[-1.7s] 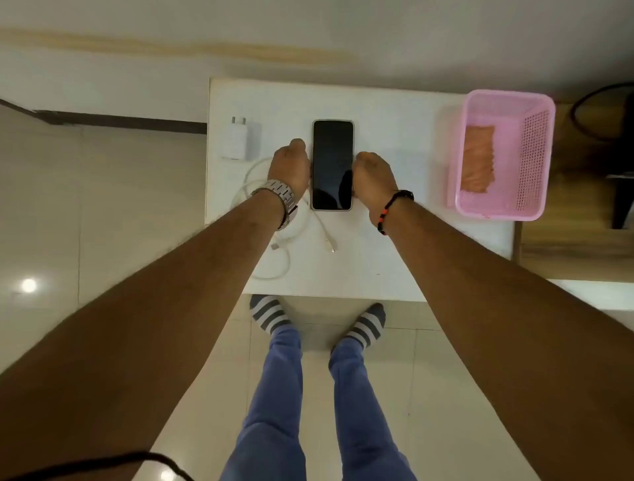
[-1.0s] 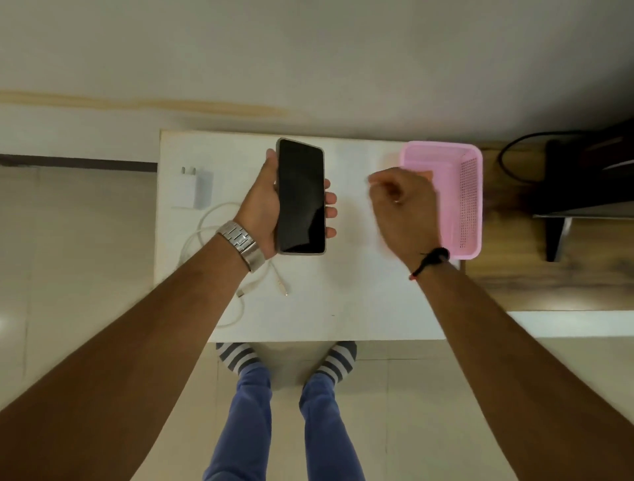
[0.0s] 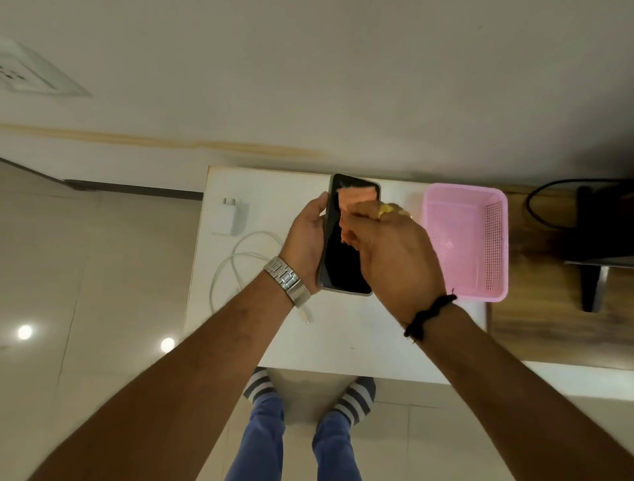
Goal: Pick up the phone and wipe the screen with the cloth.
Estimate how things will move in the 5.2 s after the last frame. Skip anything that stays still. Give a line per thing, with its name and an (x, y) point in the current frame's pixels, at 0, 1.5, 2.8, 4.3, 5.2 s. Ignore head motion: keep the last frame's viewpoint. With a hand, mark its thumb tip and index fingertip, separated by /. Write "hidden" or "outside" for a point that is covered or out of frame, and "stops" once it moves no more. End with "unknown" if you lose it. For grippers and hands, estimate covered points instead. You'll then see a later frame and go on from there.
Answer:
black smartphone: (347, 235) (329, 218) (325, 208) (326, 240) (337, 268)
orange cloth: (355, 203) (317, 189) (303, 245) (345, 188) (314, 183)
left hand: (332, 198)/(365, 216) (316, 181)/(353, 195) (300, 174)/(348, 184) (298, 198)/(343, 209) (320, 218)/(361, 222)
right hand: (355, 224)/(347, 226) (319, 212)/(312, 215) (310, 265)/(310, 252) (363, 209)/(351, 217) (318, 182)/(308, 199)

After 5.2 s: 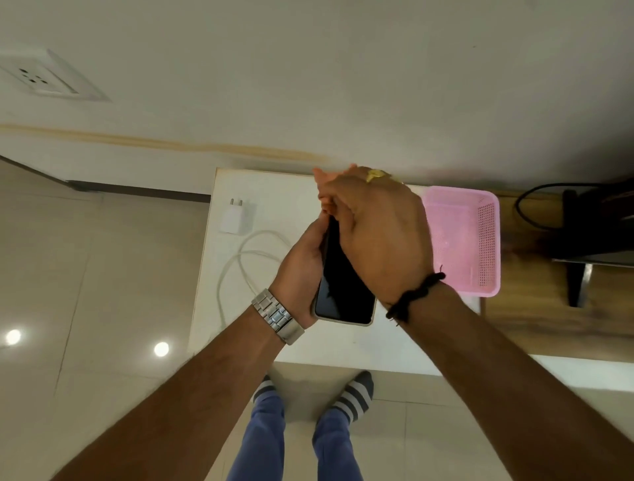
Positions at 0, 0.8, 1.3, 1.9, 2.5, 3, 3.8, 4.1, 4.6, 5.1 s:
black smartphone: (346, 261) (340, 255) (331, 228) (332, 245) (331, 225) (339, 233) (332, 233) (337, 248) (336, 241) (339, 220)
orange cloth: (328, 182) (349, 178) (318, 200) (319, 189) (323, 226) (349, 187) (320, 197) (324, 182) (348, 188) (322, 197)
left hand: (330, 215)/(368, 219) (318, 215)/(360, 226) (310, 196)/(348, 209) (322, 207)/(352, 218) (306, 194)/(352, 206) (314, 198)/(355, 206) (311, 198)/(349, 199) (327, 207)/(363, 209) (316, 202)/(357, 211) (317, 187)/(359, 195)
right hand: (334, 181)/(321, 197) (356, 167)/(350, 187) (325, 231)/(320, 237) (327, 201)/(321, 197) (326, 246)/(327, 250) (363, 190)/(352, 193) (326, 226)/(313, 214) (327, 196)/(318, 196) (365, 203)/(350, 192) (330, 220)/(318, 216)

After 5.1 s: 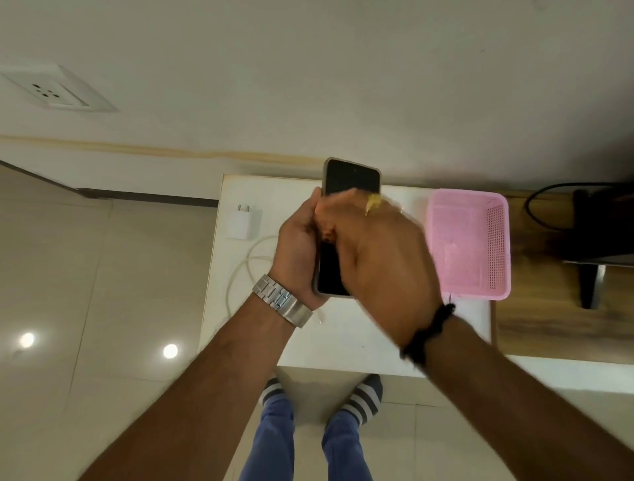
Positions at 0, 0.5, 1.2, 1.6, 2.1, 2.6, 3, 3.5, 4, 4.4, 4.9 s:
black smartphone: (347, 227) (349, 224) (339, 221) (330, 224) (350, 250) (348, 244) (340, 254) (353, 257) (336, 232) (337, 233) (347, 232)
orange cloth: (330, 205) (334, 246) (334, 261) (349, 258) (370, 213) (370, 189) (379, 202) (360, 198) (325, 231) (322, 248) (327, 210)
left hand: (324, 195)/(366, 202) (325, 194)/(372, 209) (308, 189)/(360, 201) (299, 190)/(353, 199) (322, 211)/(363, 223) (320, 207)/(366, 218) (314, 217)/(366, 228) (335, 216)/(375, 226) (314, 198)/(354, 215) (309, 204)/(356, 218) (325, 198)/(366, 207)
right hand: (338, 229)/(326, 224) (345, 287)/(331, 271) (335, 287)/(338, 267) (361, 300)/(349, 275) (392, 227)/(374, 226) (390, 196)/(371, 190) (401, 216)/(382, 215) (377, 201)/(363, 205) (315, 271)/(308, 254) (325, 290)/(318, 273) (337, 224)/(325, 214)

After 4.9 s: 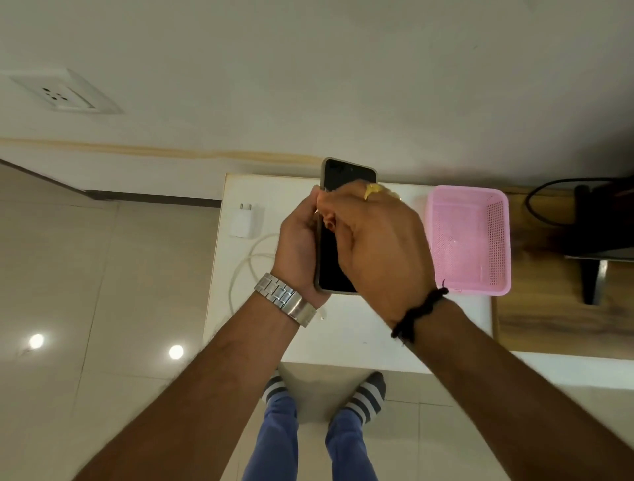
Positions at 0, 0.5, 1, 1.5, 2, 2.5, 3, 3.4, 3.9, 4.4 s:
black smartphone: (346, 226) (332, 218) (337, 224) (348, 238) (348, 250) (348, 227) (343, 215) (341, 215) (345, 217) (349, 214)
orange cloth: (326, 204) (322, 247) (337, 242) (365, 194) (329, 195) (337, 216) (341, 235) (356, 223) (352, 243) (330, 200)
left hand: (324, 193)/(364, 201) (300, 186)/(350, 196) (313, 193)/(362, 204) (322, 201)/(366, 209) (335, 212)/(372, 213) (326, 196)/(364, 211) (323, 183)/(364, 197) (320, 184)/(364, 196) (323, 188)/(362, 198) (331, 187)/(365, 191)
right hand: (336, 217)/(323, 208) (327, 277)/(328, 256) (340, 278)/(332, 257) (384, 209)/(370, 194) (344, 204)/(330, 206) (341, 246)/(332, 239) (347, 270)/(329, 255) (366, 252)/(356, 243) (353, 274)/(340, 255) (339, 215)/(330, 212)

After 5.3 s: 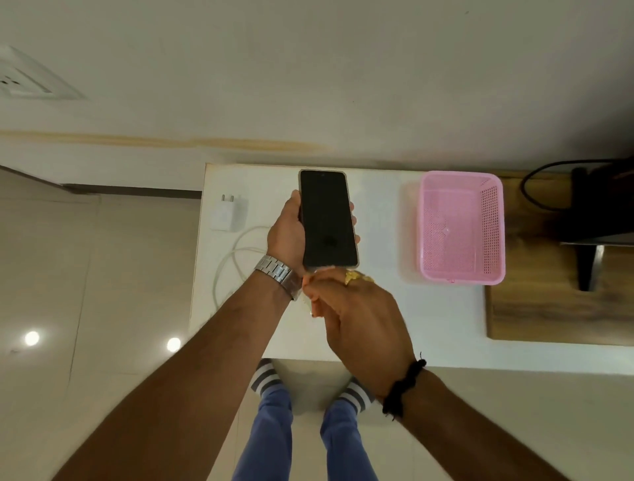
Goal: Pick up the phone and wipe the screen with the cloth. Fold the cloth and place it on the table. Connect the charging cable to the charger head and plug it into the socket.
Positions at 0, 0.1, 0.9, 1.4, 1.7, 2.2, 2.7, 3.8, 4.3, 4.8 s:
orange cloth: (314, 288) (322, 285) (364, 247) (359, 247) (363, 247) (376, 245) (380, 235) stops
white charger head: (223, 214) (223, 214) (223, 214) (223, 214) (223, 214) (223, 214) (223, 214) (221, 215) (225, 210) (248, 211)
white charging cable: (235, 254) (235, 254) (235, 254) (235, 254) (235, 254) (235, 254) (235, 254) (235, 254) (235, 254) (251, 285)
left hand: (295, 192)/(321, 207) (304, 183)/(322, 205) (335, 224)/(319, 238) (366, 228)/(363, 230) (367, 221)/(361, 219) (375, 205)/(386, 205) (378, 215)/(385, 210) (208, 206)/(210, 207) (231, 197)/(225, 200) (250, 203)/(249, 206)
right hand: (308, 305)/(304, 260) (323, 285)/(309, 268) (389, 242)/(366, 238) (376, 244)/(373, 233) (380, 260)/(382, 254) (387, 272)/(385, 268) (381, 244)/(372, 245) (234, 218)/(234, 218) (240, 208)/(230, 201) (283, 317)/(272, 300)

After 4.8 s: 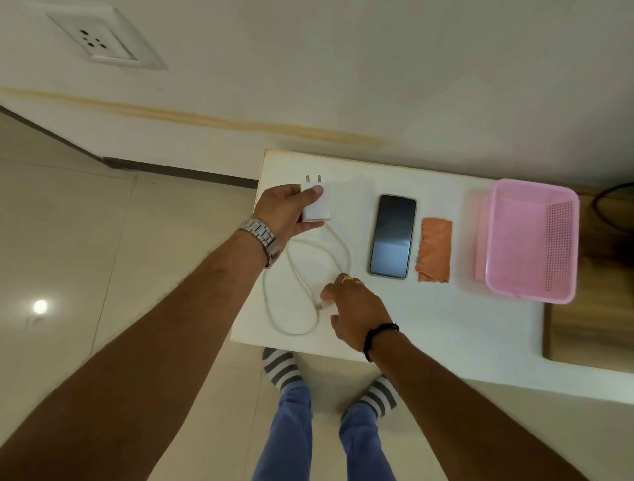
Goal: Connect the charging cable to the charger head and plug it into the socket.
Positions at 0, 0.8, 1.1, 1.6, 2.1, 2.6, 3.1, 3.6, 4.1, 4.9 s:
white charger head: (315, 201) (327, 153) (330, 143) (310, 146) (238, 132) (130, 104) (93, 84) (91, 75) (88, 72) (95, 75)
white charging cable: (300, 278) (312, 275) (315, 273) (309, 272) (274, 264) (201, 263) (160, 237) (130, 173) (132, 172) (146, 174)
left hand: (320, 193)/(316, 196) (323, 139)/(322, 147) (329, 130)/(327, 134) (312, 138)/(311, 138) (236, 120)/(242, 126) (118, 103)/(128, 104) (88, 82)/(91, 78) (85, 73)/(90, 69) (78, 68)/(86, 63) (85, 75)/(86, 62)
right hand: (335, 314)/(324, 295) (349, 187)/(345, 182) (349, 178)/(343, 176) (322, 176)/(322, 176) (253, 143)/(254, 140) (143, 119)/(149, 118) (104, 105)/(104, 103) (102, 95)/(100, 101) (97, 93)/(94, 95) (103, 97)/(106, 96)

